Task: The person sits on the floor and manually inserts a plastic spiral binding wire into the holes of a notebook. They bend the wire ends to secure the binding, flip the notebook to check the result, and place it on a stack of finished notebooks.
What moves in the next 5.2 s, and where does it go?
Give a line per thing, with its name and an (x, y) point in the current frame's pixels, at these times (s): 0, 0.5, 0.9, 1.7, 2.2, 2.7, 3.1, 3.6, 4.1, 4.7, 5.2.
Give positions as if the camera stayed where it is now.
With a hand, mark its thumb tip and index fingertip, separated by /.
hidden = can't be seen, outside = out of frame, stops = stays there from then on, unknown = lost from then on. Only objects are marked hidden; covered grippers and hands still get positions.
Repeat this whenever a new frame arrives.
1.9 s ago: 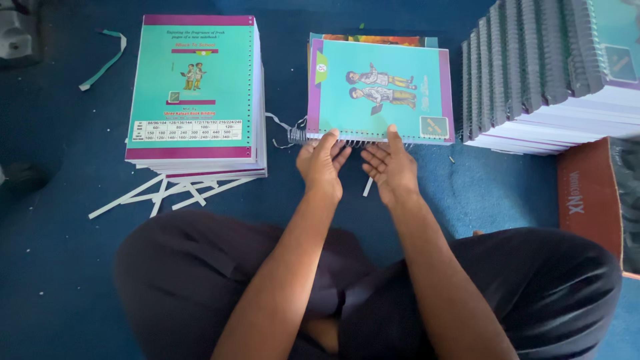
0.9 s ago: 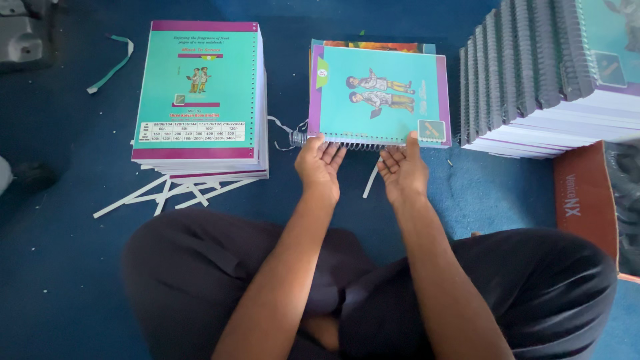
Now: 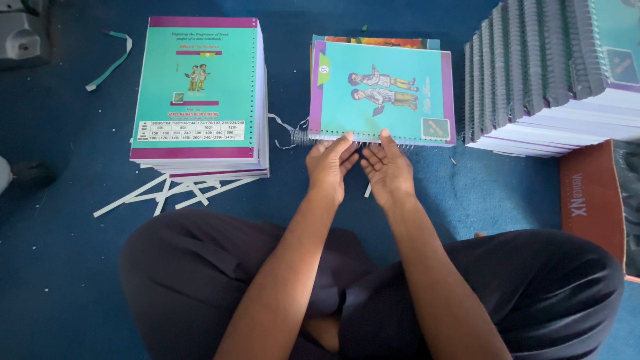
left hand: (349, 136)/(342, 132) (321, 131)/(327, 129) (323, 126)/(329, 136) (341, 127)/(341, 136) (322, 125)/(327, 136) (323, 130)/(325, 131) (317, 121)/(321, 132) (325, 127)/(328, 133) (325, 125)/(327, 134) (321, 131)/(325, 131) (330, 128)/(329, 128)
right hand: (385, 132)/(378, 138) (369, 136)/(372, 136) (375, 136)/(372, 134) (384, 135)/(376, 135) (384, 137)/(377, 134) (384, 130)/(374, 143) (376, 135)/(371, 136) (391, 133)/(380, 139) (419, 141)/(403, 142) (426, 133)/(401, 138) (422, 133)/(401, 140)

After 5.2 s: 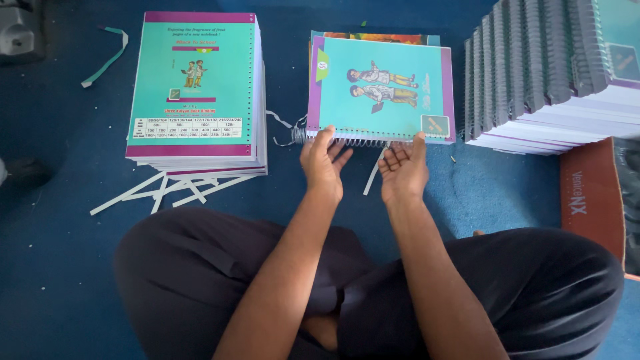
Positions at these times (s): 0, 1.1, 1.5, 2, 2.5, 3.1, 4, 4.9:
left hand: (329, 129)/(329, 129) (345, 133)/(338, 124) (342, 122)/(341, 130) (327, 126)/(328, 130) (332, 126)/(333, 123) (323, 124)/(329, 126) stops
right hand: (422, 135)/(401, 142) (393, 126)/(386, 134) (361, 141)/(366, 131) (373, 131)/(366, 134) (382, 129)/(378, 132) (388, 134)/(385, 131) (395, 130)/(392, 130) (424, 131)/(406, 133)

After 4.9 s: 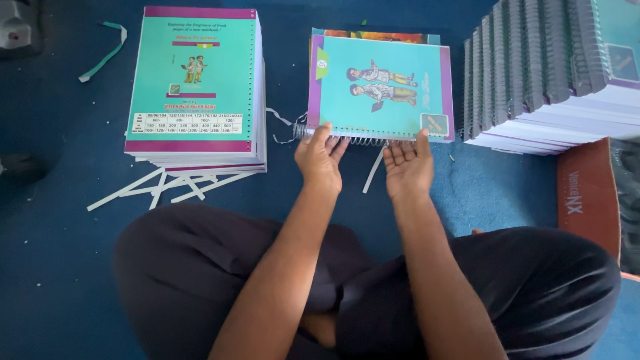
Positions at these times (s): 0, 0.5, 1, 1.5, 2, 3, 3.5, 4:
left hand: (327, 124)/(324, 126) (327, 128)/(324, 123) (320, 115)/(321, 123) (332, 119)/(330, 128) (323, 126)/(329, 119) (323, 119)/(325, 127) (310, 122)/(321, 118) (317, 110)/(324, 124)
right hand: (427, 130)/(408, 132) (431, 124)/(402, 129) (420, 128)/(401, 136) (391, 134)/(388, 128) (392, 123)/(385, 132) (377, 131)/(372, 128) (378, 128)/(375, 137) (424, 136)/(403, 132)

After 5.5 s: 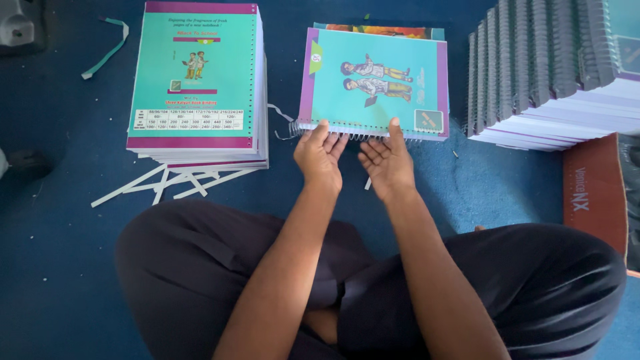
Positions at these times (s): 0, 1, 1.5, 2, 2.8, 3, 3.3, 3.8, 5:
left hand: (324, 121)/(325, 120) (330, 119)/(325, 131) (323, 124)/(326, 119) (319, 114)/(327, 124) (329, 114)/(332, 123) (321, 118)/(326, 121) (320, 124)/(322, 121) (318, 117)/(323, 123) (330, 124)/(332, 130)
right hand: (394, 122)/(378, 135) (383, 129)/(374, 126) (387, 122)/(379, 138) (385, 134)/(382, 130) (432, 130)/(411, 130) (434, 126)/(406, 136) (435, 133)/(412, 136) (430, 133)/(416, 133) (397, 133)/(390, 133)

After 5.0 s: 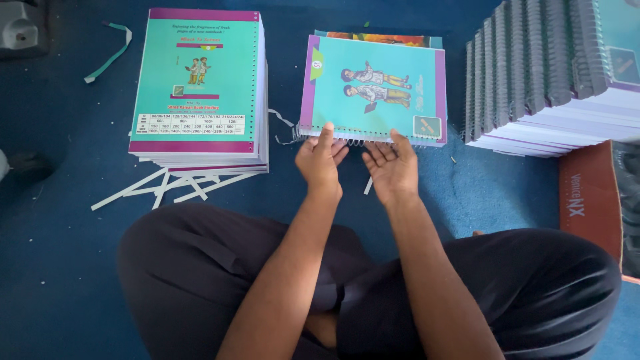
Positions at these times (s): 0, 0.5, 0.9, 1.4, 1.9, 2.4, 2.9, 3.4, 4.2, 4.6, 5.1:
left hand: (329, 126)/(331, 132) (321, 125)/(328, 127) (325, 118)/(325, 137) (329, 128)/(331, 125) (318, 123)/(326, 125) (319, 120)/(327, 135) (350, 131)/(345, 124) (331, 133)/(330, 125) (320, 119)/(319, 134) (325, 123)/(325, 120) (329, 115)/(331, 133)
right hand: (395, 134)/(388, 135) (386, 132)/(384, 137) (375, 140)/(380, 129) (385, 128)/(377, 137) (380, 131)/(376, 137) (396, 132)/(384, 132) (434, 138)/(416, 132) (439, 130)/(416, 133) (375, 136)/(374, 132) (376, 129)/(376, 134) (368, 136)/(374, 126)

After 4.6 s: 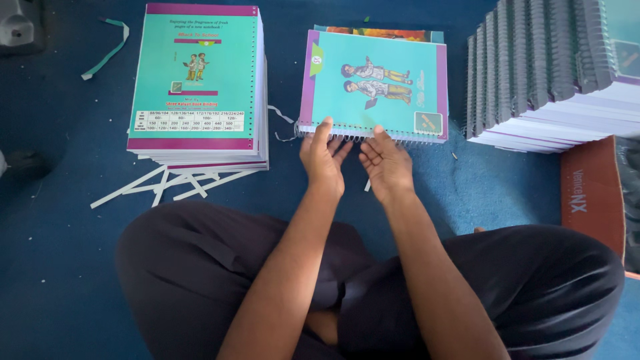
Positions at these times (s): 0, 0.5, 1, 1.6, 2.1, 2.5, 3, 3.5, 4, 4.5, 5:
left hand: (327, 122)/(327, 120) (331, 115)/(333, 132) (310, 123)/(320, 124) (349, 123)/(347, 123) (349, 121)/(348, 129) (346, 128)/(345, 126) (337, 118)/(342, 125) (351, 125)/(351, 131) (338, 122)/(340, 124) (337, 117)/(340, 129) (335, 121)/(337, 129)
right hand: (378, 129)/(379, 134) (370, 136)/(376, 126) (382, 128)/(375, 134) (390, 125)/(387, 132) (391, 133)/(399, 126) (398, 125)/(395, 133) (411, 131)/(403, 131) (443, 137)/(426, 132) (450, 127)/(416, 137) (445, 133)/(426, 133) (441, 129)/(419, 132)

